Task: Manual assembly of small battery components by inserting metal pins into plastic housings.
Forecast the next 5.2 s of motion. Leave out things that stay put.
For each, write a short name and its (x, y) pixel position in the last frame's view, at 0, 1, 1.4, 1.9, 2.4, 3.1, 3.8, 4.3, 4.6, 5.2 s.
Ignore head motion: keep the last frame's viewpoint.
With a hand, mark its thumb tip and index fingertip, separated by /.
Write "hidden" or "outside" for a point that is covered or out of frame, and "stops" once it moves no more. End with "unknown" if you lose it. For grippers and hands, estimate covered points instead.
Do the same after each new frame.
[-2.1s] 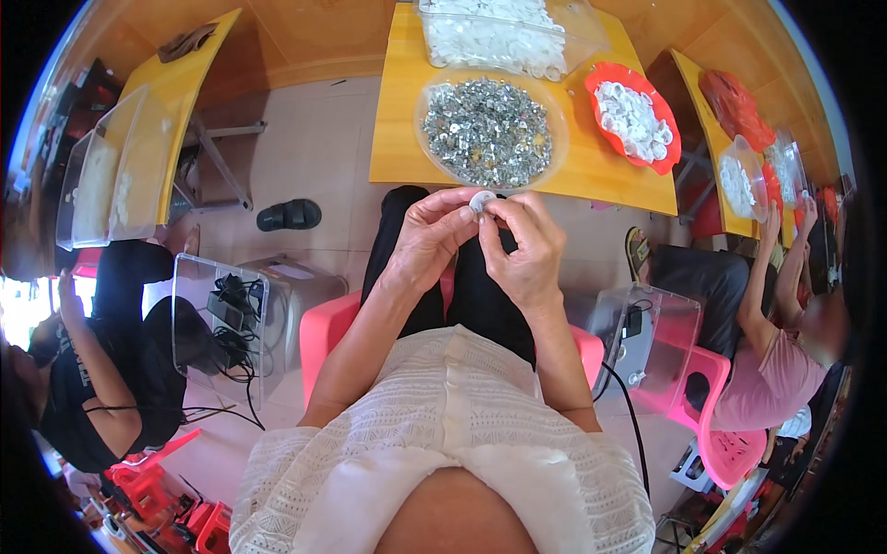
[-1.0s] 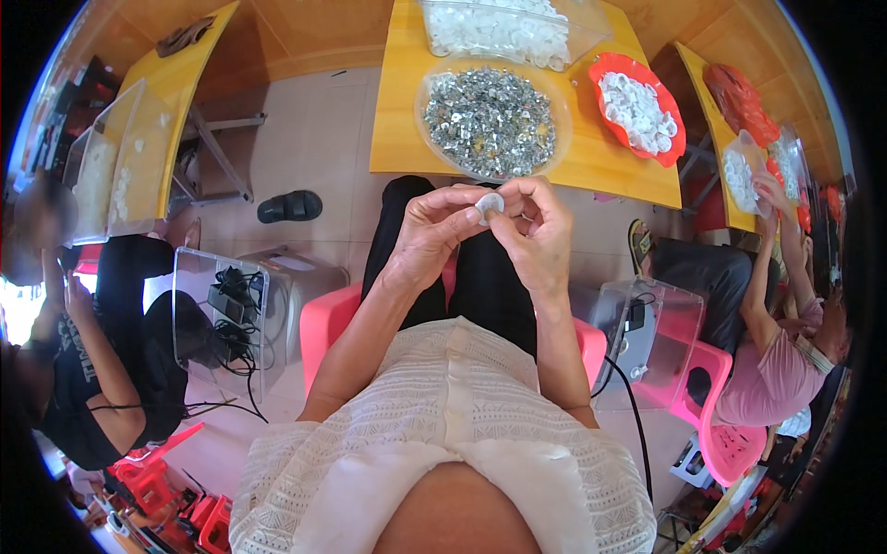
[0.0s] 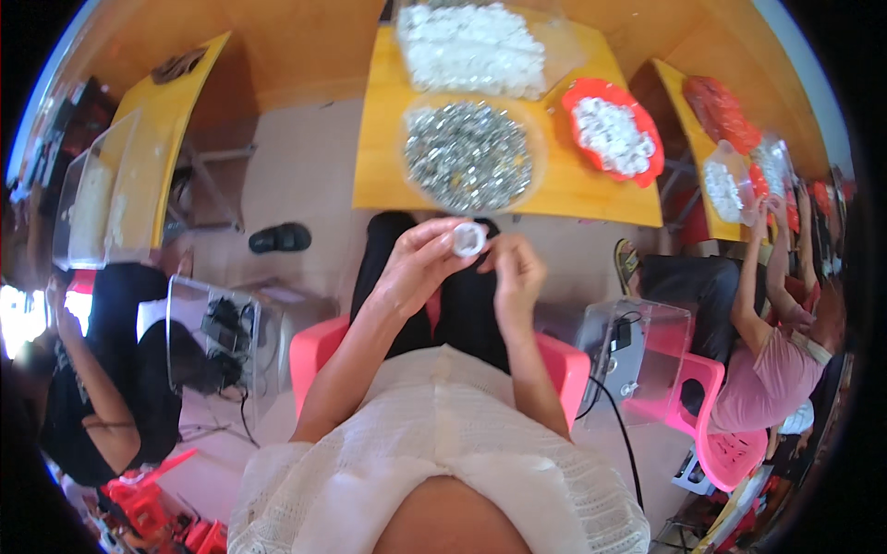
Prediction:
white round plastic housing: hidden hidden hidden hidden (457, 98) (421, 248) stops
left hand: (444, 232)/(462, 220) (512, 22)/(513, 23) (466, 35)/(470, 32) (472, 16)/(473, 14) (433, 89)/(450, 82) (402, 241)/(422, 228) stops
right hand: (495, 243)/(485, 249) (456, 269)/(463, 276) (455, 272)/(464, 281) (456, 269)/(464, 277) (459, 269)/(467, 276) (498, 181)/(502, 174) (494, 165)/(492, 158) (496, 163)/(492, 153) (481, 176)/(486, 172) (480, 174)/(479, 168)

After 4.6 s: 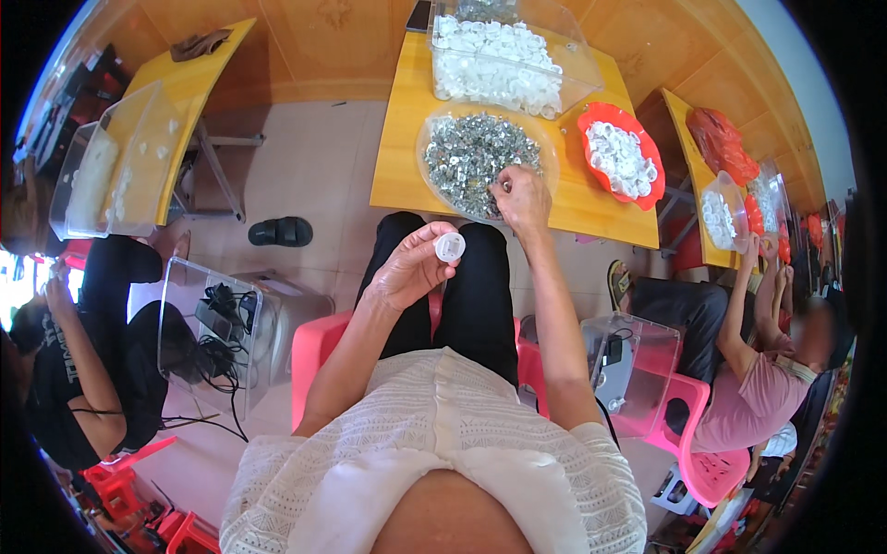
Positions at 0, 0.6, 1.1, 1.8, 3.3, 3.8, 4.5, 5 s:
white round plastic housing: (449, 247) (448, 249) (453, 244) (473, 239) (482, 249) (485, 259) (481, 252) hidden
small metal pin: hidden hidden (502, 169) (477, 241) (488, 251) hidden hidden hidden
left hand: (434, 238)/(449, 231) (431, 241)/(446, 231) (438, 235)/(452, 227) (458, 229)/(468, 223) (471, 243)/(480, 236) (471, 249)/(482, 246) (474, 242)/(482, 239) (617, 150)/(617, 147)
right hand: (499, 186)/(504, 183) (498, 185)/(498, 179) (505, 171)/(505, 167) (478, 251)/(485, 244) (487, 253)/(493, 248) (485, 263)/(498, 245) (490, 252)/(501, 240) (460, 287)/(468, 289)

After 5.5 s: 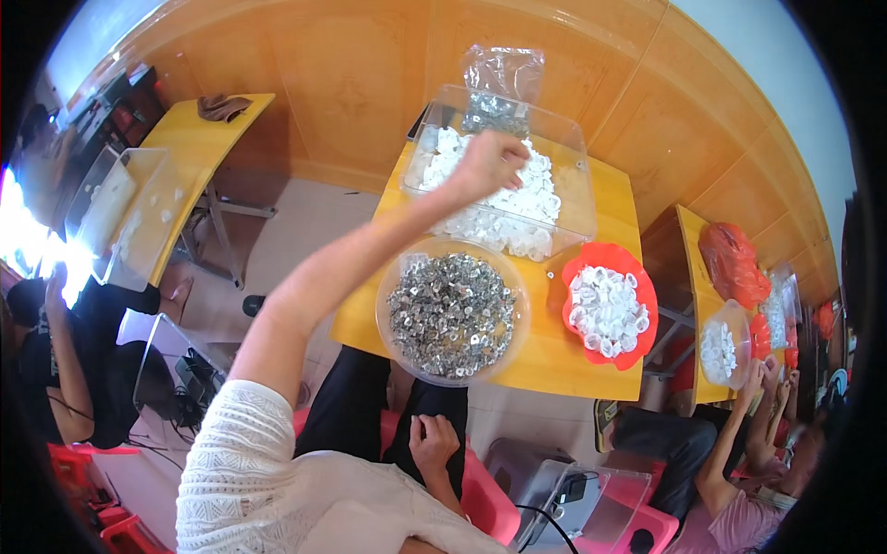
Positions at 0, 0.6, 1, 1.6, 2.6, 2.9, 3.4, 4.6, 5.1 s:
white round plastic housing: hidden hidden (487, 139) (408, 338) (419, 416) (413, 422) (404, 405) (397, 408) (398, 408)
left hand: (522, 164)/(525, 164) (485, 150)/(489, 145) (497, 134)/(500, 139) (393, 328)/(427, 316) (403, 410)/(426, 398) (399, 404)/(419, 398) (388, 400)/(411, 387) (383, 407)/(399, 389) (383, 406)/(400, 389)
right hand: (416, 416)/(422, 420) (415, 418)/(422, 419) (415, 416)/(421, 421) (420, 416)/(425, 418) (418, 421)/(435, 408) (416, 433)/(417, 409) (443, 395)/(451, 369) (474, 325)/(472, 312) (469, 330)/(470, 327)

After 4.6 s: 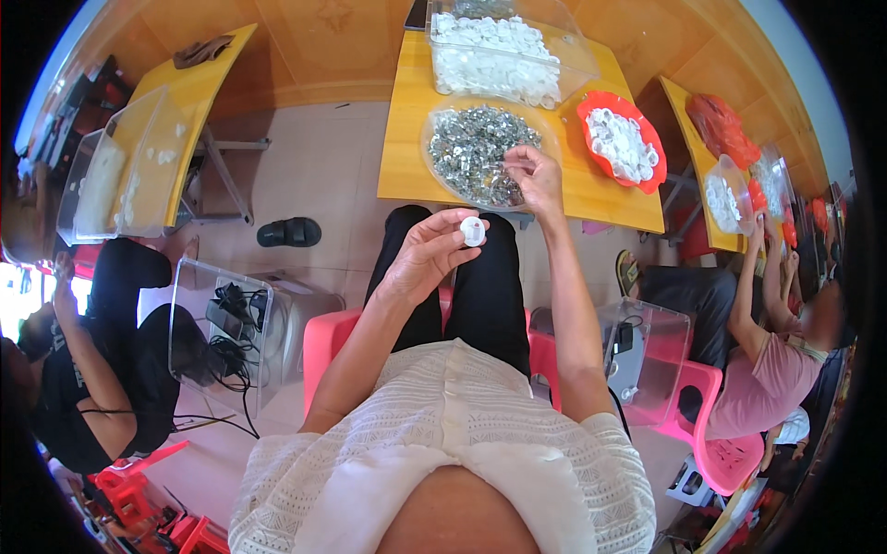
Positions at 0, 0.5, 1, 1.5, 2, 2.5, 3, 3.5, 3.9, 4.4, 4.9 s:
white round plastic housing: (473, 231) (471, 234) (465, 230) (467, 216) (479, 225) (479, 227) (482, 228) (486, 230) (481, 229) (483, 230) (492, 235)
small metal pin: hidden hidden (507, 164) (480, 213) (481, 229) (485, 230) (485, 232) hidden hidden hidden hidden
left hand: (459, 232)/(470, 212) (457, 234)/(469, 215) (451, 231)/(463, 211) (452, 220)/(462, 202) (466, 230)/(475, 210) (469, 234)/(476, 213) (474, 244)/(478, 218) (479, 245)/(482, 220) (477, 242)/(482, 220) (475, 240)/(482, 222) (482, 246)/(491, 224)
right hand: (512, 166)/(507, 154) (507, 172)/(507, 170) (508, 163)/(509, 163) (487, 217)/(485, 209) (487, 230)/(489, 225) (493, 232)/(493, 227) (490, 234)/(492, 231) (495, 237)/(499, 233) (487, 236)/(496, 231) (489, 237)/(496, 233) (491, 238)/(504, 232)

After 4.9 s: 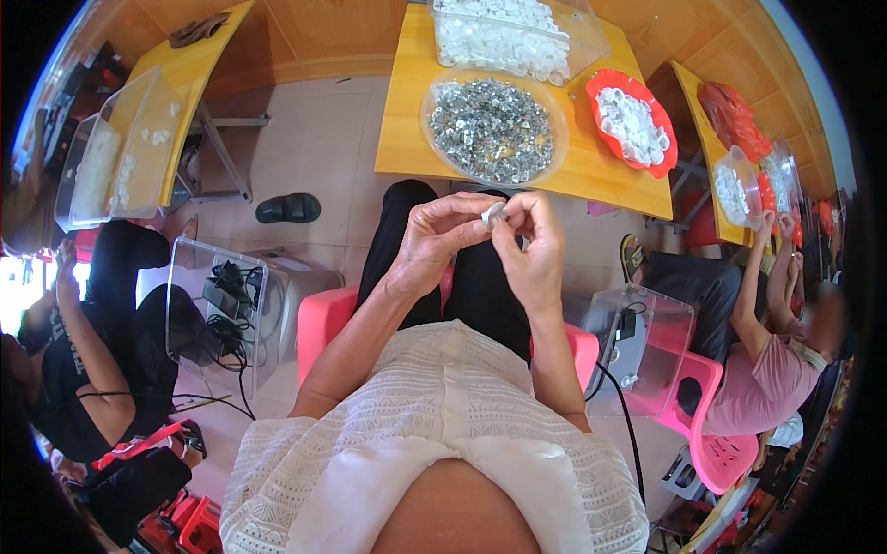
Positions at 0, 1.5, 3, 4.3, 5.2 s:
white round plastic housing: (493, 213) (571, 160) hidden hidden hidden
white round plastic housing: hidden hidden hidden (506, 209) (488, 229)
left hand: (482, 225)/(492, 202) (562, 142)/(569, 147) (472, 31)/(474, 27) (492, 201)/(495, 192) (478, 210)/(483, 208)
right hand: (493, 217)/(506, 211) (483, 252)/(489, 254) (469, 252)/(473, 252) (522, 210)/(520, 200) (488, 247)/(495, 210)

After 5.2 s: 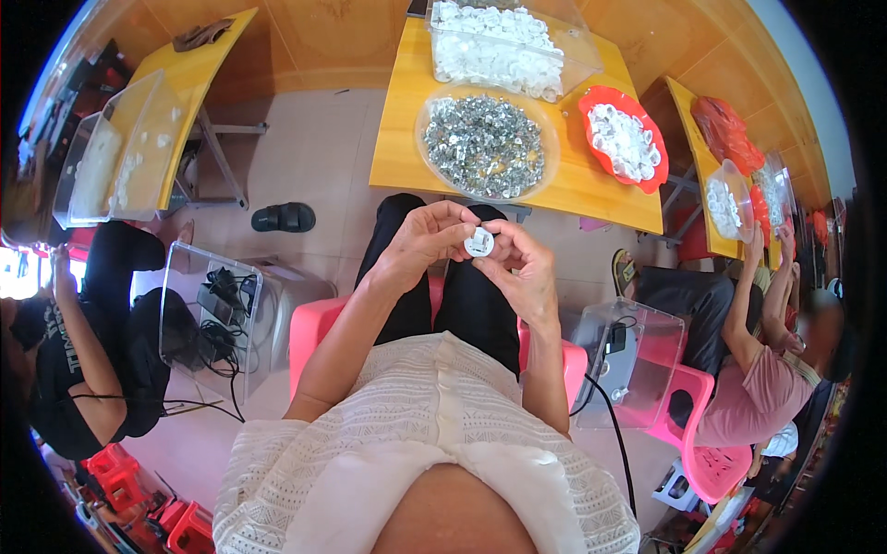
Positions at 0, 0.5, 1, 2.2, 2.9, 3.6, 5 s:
white round plastic housing: (478, 242) (481, 235) (451, 226) (459, 216) (455, 195) (467, 204) (479, 231)
small metal pin: hidden hidden hidden hidden (486, 182) (494, 202) (480, 237)
left hand: (469, 224)/(474, 222) (467, 231)/(481, 220) (430, 213)/(451, 211) (455, 199)/(469, 202) (480, 184)/(481, 194) (469, 185)/(491, 192) (464, 224)/(479, 214)
right hand: (478, 260)/(486, 224) (470, 249)/(492, 230) (521, 171)/(521, 166) (506, 165)/(504, 166) (493, 183)/(492, 178) (505, 200)/(512, 201) (484, 243)/(491, 240)

